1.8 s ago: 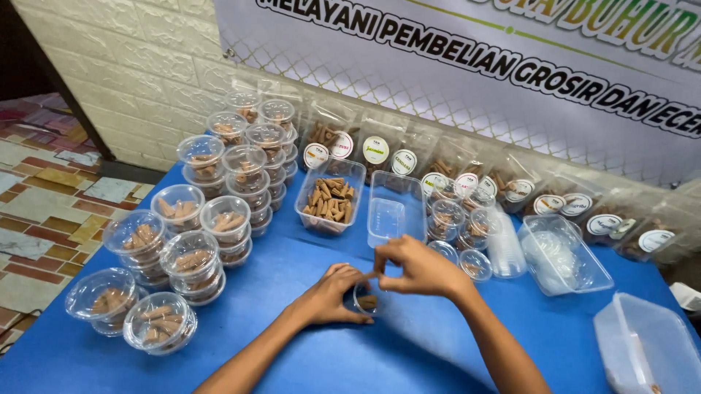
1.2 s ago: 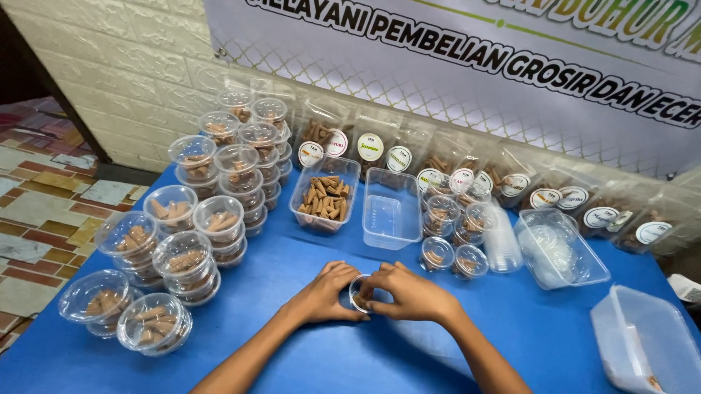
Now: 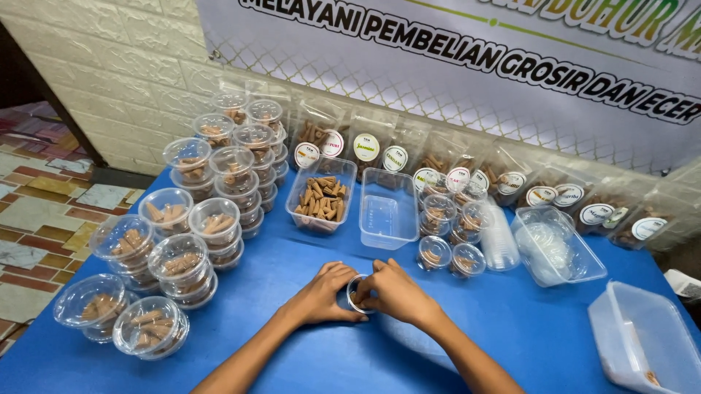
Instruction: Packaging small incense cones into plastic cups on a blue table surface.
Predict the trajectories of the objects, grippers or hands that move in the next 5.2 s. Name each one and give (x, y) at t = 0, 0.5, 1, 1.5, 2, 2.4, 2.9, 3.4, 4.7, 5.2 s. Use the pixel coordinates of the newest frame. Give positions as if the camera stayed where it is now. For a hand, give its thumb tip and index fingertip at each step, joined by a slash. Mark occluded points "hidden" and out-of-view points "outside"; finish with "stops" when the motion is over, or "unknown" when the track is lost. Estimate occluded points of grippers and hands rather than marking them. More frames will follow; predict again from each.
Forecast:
brown incense cone: hidden hidden hidden hidden (346, 231) (358, 298) (358, 297) (358, 296) hidden hidden
right hand: (361, 304)/(358, 307) (360, 305)/(357, 304) (338, 209)/(336, 209) (341, 207)/(334, 211) (348, 235)/(353, 235) (359, 298)/(359, 282) (363, 305)/(362, 297) (358, 306)/(361, 305) (318, 201)/(320, 204) (311, 200)/(311, 201)

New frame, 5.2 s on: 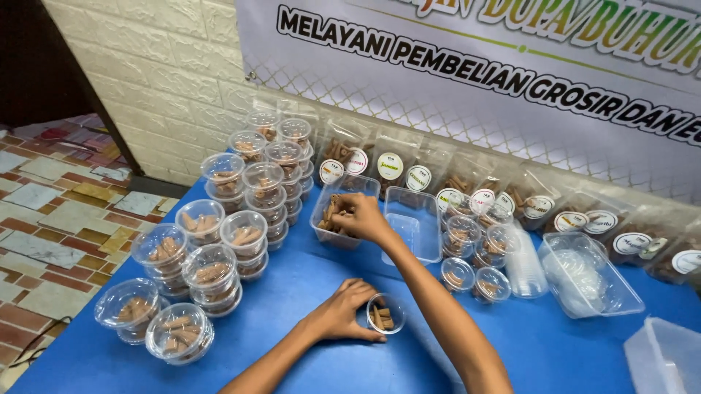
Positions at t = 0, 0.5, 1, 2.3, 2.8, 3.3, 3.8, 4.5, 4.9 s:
small clear plastic cup: (386, 314) (387, 318) (381, 318) (383, 315) (396, 322) (475, 346) (538, 360) stops
brown incense cone: (338, 214) (387, 266) hidden (377, 315) hidden hidden hidden hidden hidden
left hand: (383, 342)/(381, 308) (383, 343)/(383, 307) (386, 343)/(375, 313) (388, 343)/(379, 309) (399, 353)/(397, 312) (478, 375)/(467, 335) (541, 391)/(529, 348) stops
right hand: (337, 217)/(336, 218) (382, 273)/(380, 263) (373, 318)/(378, 312) (380, 320)/(383, 323) (392, 328)/(390, 325) (574, 277)/(576, 277) (616, 276)/(608, 263) (597, 271)/(601, 266) (613, 267)/(607, 258)

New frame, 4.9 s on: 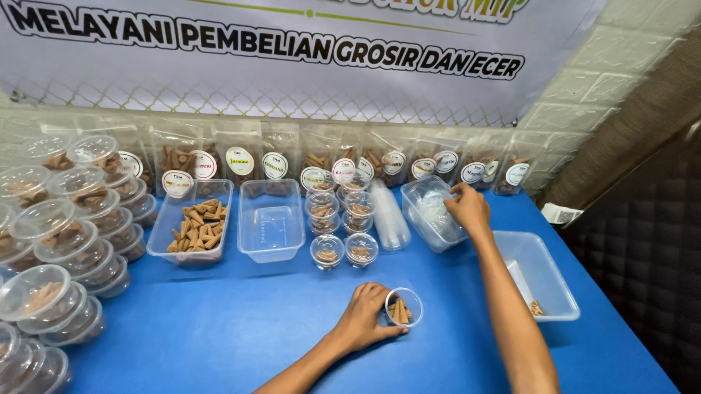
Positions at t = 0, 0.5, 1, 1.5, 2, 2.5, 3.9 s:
round clear plastic lid: hidden hidden (444, 207) (407, 268) (395, 274) (396, 268) (391, 279)
left hand: (407, 333)/(398, 298) (407, 334)/(396, 299) (405, 333)/(394, 301) (397, 335)/(392, 287) (403, 288)/(398, 288) (390, 274)/(388, 280) (385, 273)/(385, 274)
right hand: (453, 201)/(450, 194) (457, 194)/(456, 195) (463, 193)/(460, 196) (424, 253)/(427, 267) (415, 264)/(419, 276) (411, 263)/(412, 281) (402, 268)/(404, 282)

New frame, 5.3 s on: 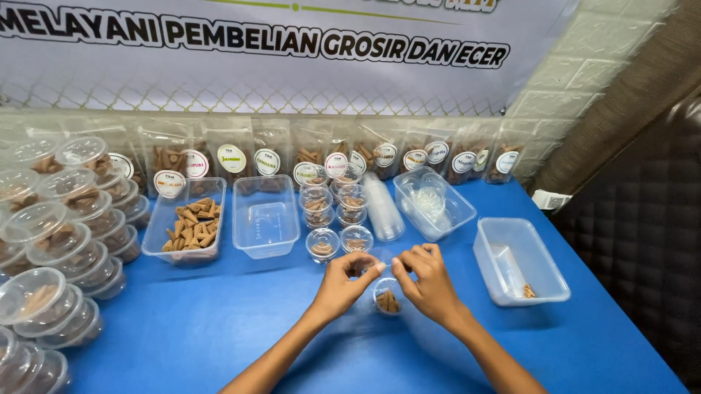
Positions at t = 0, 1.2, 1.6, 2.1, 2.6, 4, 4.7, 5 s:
round clear plastic lid: (376, 266) (373, 263) (371, 265) (369, 264) (374, 275) (389, 268) (386, 288) (386, 291)
left hand: (382, 268)/(380, 265) (381, 263)/(380, 262) (376, 263)/(376, 262) (376, 262)/(372, 272) (381, 273)/(380, 271) (392, 314)/(362, 248) (391, 313)/(368, 251) (390, 314)/(372, 255)
right hand: (391, 260)/(398, 276) (390, 259)/(398, 276) (388, 261)/(397, 280) (386, 266)/(391, 277) (380, 264)/(383, 267) (395, 264)/(392, 254) (394, 296)/(381, 285) (399, 306)/(381, 296)

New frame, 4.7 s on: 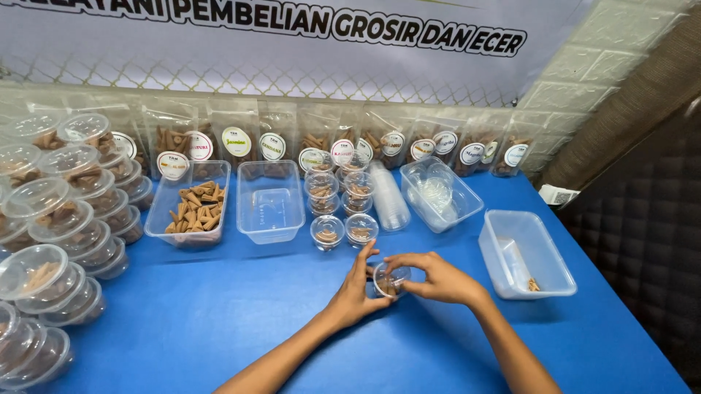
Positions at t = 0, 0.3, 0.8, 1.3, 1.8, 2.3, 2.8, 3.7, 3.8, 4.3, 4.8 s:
small clear plastic cup: (390, 282) (390, 284) (388, 283) (387, 282) (389, 274) (388, 268) (384, 269) (380, 273) (378, 271) (383, 277) (378, 278)
round clear plastic lid: (391, 277) (391, 279) (389, 278) (388, 278) (389, 270) (388, 264) (384, 265) (380, 269) stops
left hand: (395, 302)/(373, 239) (394, 303)/(378, 244) (395, 301)/(390, 265) (394, 305)/(388, 267) (394, 292)/(383, 253) (402, 299)/(383, 248) (382, 263)/(382, 247) (381, 269)/(379, 254) (378, 266)/(377, 252) (381, 270)/(381, 257) (377, 263)/(371, 257)
right hand: (399, 285)/(386, 274) (404, 295)/(386, 284) (390, 290)/(392, 292) (380, 289)/(389, 283) (387, 270)/(389, 246) (389, 263)/(390, 246) (389, 254)/(392, 252) (389, 253)/(384, 258) (388, 253)/(384, 256) (384, 254)/(383, 257) (378, 264)/(377, 252)

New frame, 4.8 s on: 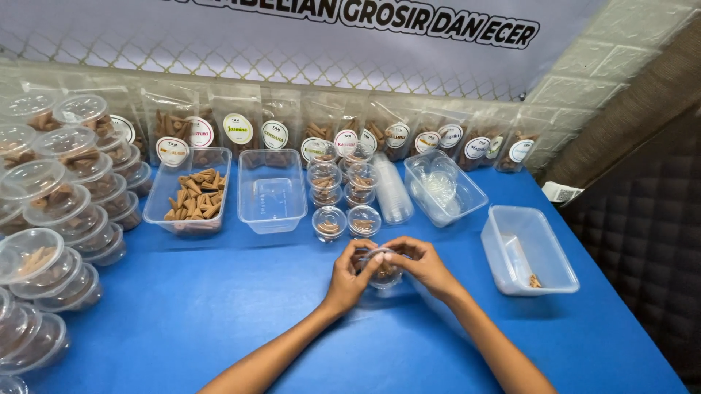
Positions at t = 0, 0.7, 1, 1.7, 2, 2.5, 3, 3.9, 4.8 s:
small clear plastic cup: (382, 270) (383, 259) (389, 262) (387, 264) (381, 256) (384, 258) (381, 258) (382, 260) (375, 256)
round clear plastic lid: (382, 265) (383, 254) (389, 258) (387, 259) (381, 252) (384, 253) (381, 254) (382, 255) (375, 251)
left hand: (382, 255)/(375, 249) (376, 252)/(359, 235) (384, 259)/(370, 234) (386, 261)/(377, 242) (382, 256)/(369, 232) (386, 263)/(375, 238) (376, 252)/(365, 241) (377, 251)/(369, 243) (367, 245)/(361, 247)
right hand: (382, 256)/(381, 245) (387, 248)/(387, 239) (393, 240)/(387, 243) (389, 245)/(385, 242) (385, 249)/(386, 235) (389, 246)/(388, 235) (384, 256)/(383, 231) (387, 245)/(379, 240) (380, 270)/(389, 249)

